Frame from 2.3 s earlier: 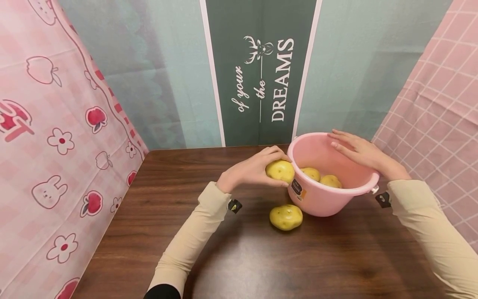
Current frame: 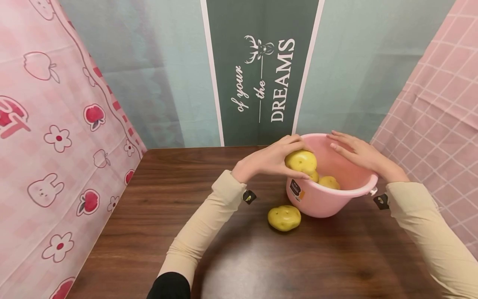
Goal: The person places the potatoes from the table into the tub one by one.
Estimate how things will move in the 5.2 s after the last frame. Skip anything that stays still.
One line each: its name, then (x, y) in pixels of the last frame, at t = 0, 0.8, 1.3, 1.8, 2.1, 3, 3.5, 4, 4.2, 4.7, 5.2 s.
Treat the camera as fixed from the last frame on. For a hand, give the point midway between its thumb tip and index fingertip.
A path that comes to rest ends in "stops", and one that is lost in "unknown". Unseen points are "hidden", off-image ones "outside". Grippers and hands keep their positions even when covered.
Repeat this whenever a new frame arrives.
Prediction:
round yellow potato: (301, 162) (305, 160) (307, 160) (310, 161) (314, 163) (318, 157) hidden hidden hidden hidden hidden
left hand: (316, 167) (320, 164) (322, 163) (326, 166) (330, 167) (335, 160) (333, 159) (325, 162) (322, 165) (316, 168) (308, 172)

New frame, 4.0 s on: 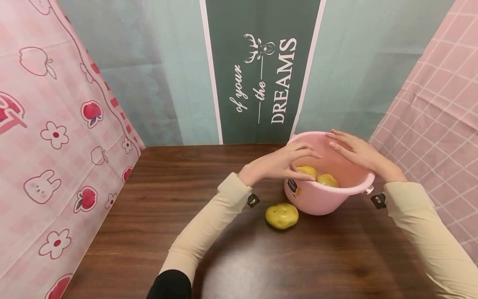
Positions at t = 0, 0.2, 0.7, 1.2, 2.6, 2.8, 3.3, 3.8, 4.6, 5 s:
left hand: (324, 171) (321, 174) (314, 177) (305, 181) (297, 213) (296, 217) (296, 223) (298, 226) stops

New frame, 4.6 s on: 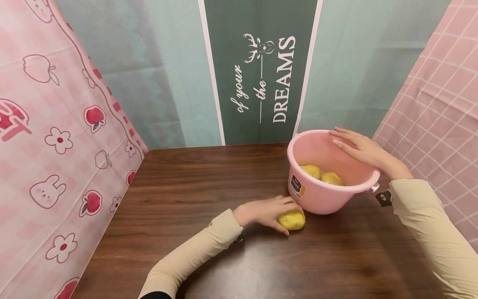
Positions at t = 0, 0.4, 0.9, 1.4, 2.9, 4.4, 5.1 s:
oblong yellow potato: (291, 218) (291, 218) (291, 219) (290, 217) (286, 198) (276, 177) (274, 168)
left hand: (301, 228) (301, 227) (301, 226) (300, 224) (297, 203) (286, 181) (285, 171)

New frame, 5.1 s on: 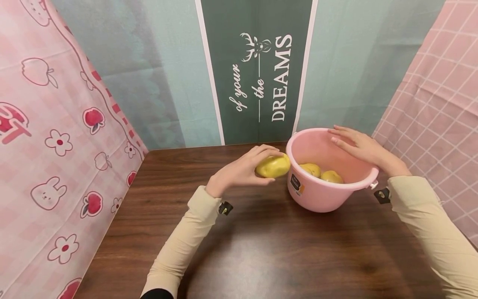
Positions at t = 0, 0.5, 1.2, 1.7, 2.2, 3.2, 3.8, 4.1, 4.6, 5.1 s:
oblong yellow potato: (273, 166) (278, 161) (288, 158) (293, 155) (297, 155) (309, 156) (330, 173) stops
left hand: (284, 169) (289, 164) (300, 161) (306, 158) (311, 159) (322, 160) (322, 160) (319, 161) (316, 161) unknown

